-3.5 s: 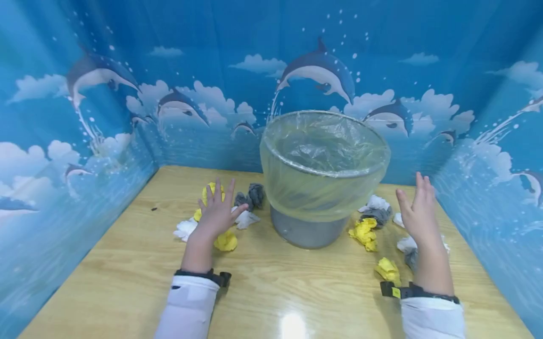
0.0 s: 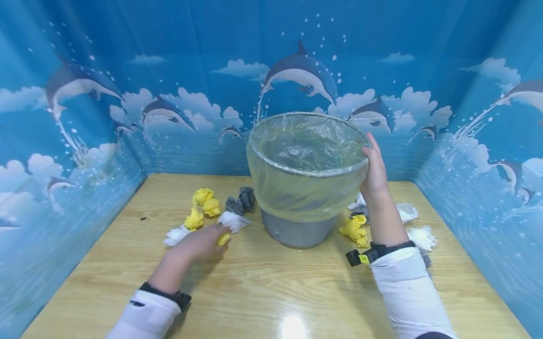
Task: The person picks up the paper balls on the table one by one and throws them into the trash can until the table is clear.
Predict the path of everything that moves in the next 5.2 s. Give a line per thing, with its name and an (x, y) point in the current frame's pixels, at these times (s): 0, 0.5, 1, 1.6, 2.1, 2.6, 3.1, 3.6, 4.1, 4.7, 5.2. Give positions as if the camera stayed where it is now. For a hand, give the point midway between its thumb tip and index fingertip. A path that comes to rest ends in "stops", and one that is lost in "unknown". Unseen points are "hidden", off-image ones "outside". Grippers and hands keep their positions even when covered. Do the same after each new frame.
yellow paper ball: (223, 239) (228, 208) (225, 178) (238, 142) (279, 137) (300, 133) (304, 134) hidden hidden hidden hidden
left hand: (228, 238) (235, 206) (233, 174) (247, 135) (290, 135) (312, 132) (318, 132) (314, 128) (301, 128) (268, 130) (219, 140)

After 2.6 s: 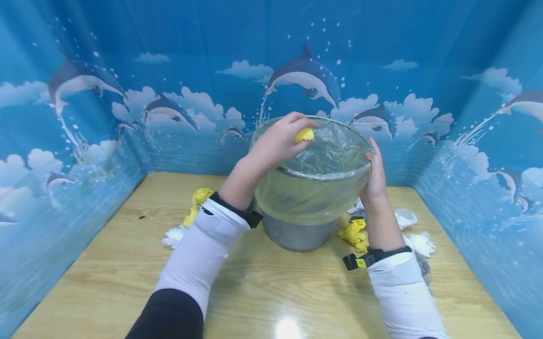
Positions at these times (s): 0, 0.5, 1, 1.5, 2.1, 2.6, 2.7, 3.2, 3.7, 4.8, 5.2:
white paper ball: (174, 237) (174, 237) (174, 237) (174, 237) (174, 237) (174, 237) (174, 237) (174, 237) (174, 237) (192, 238) (192, 239)
left hand: (316, 135) (322, 135) (317, 131) (305, 131) (272, 132) (223, 140) (218, 147) (198, 184) (188, 213) (184, 240) (184, 242)

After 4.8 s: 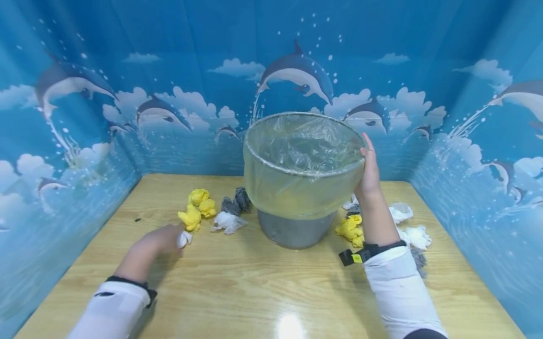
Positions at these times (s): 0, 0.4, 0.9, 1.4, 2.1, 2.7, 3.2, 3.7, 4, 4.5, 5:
white paper ball: (183, 239) (184, 240) (184, 238) (186, 230) (193, 206) (198, 177) (207, 156) (230, 136) (250, 132) (285, 126) (297, 129)
left hand: (180, 241) (180, 243) (181, 241) (187, 233) (196, 205) (203, 175) (214, 152) (240, 130) (260, 126) (294, 121) (305, 125)

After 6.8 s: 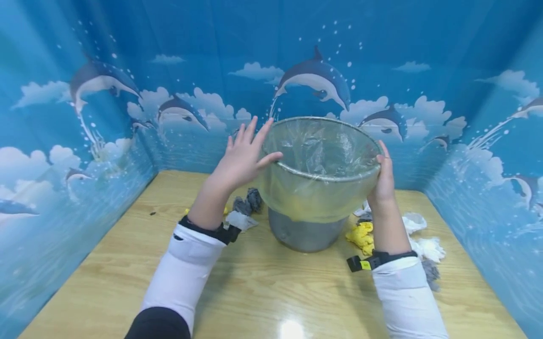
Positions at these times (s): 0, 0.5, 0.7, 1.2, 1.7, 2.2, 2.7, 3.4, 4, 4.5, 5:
yellow paper ball: (197, 215) (197, 215) (197, 215) (197, 215) (197, 215) (203, 216) (205, 218) (208, 220) (209, 220) (207, 219) (203, 213)
left hand: (276, 135) (231, 146) (221, 154) (207, 188) (203, 208) (206, 217) (206, 219) (208, 221) (207, 221) (206, 221) (203, 213)

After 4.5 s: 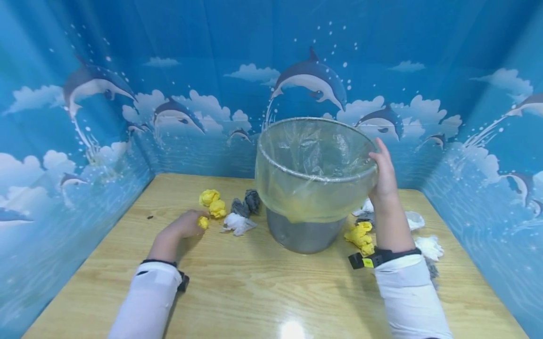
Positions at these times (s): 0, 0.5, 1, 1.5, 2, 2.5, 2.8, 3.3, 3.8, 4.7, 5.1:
yellow paper ball: (204, 222) (199, 216) (205, 192) (217, 168) (237, 145) (258, 133) (267, 126) (293, 125) (303, 135) hidden hidden
left hand: (204, 224) (201, 216) (207, 188) (221, 164) (242, 140) (262, 127) (271, 121) (300, 120) (311, 131) (312, 122) unknown

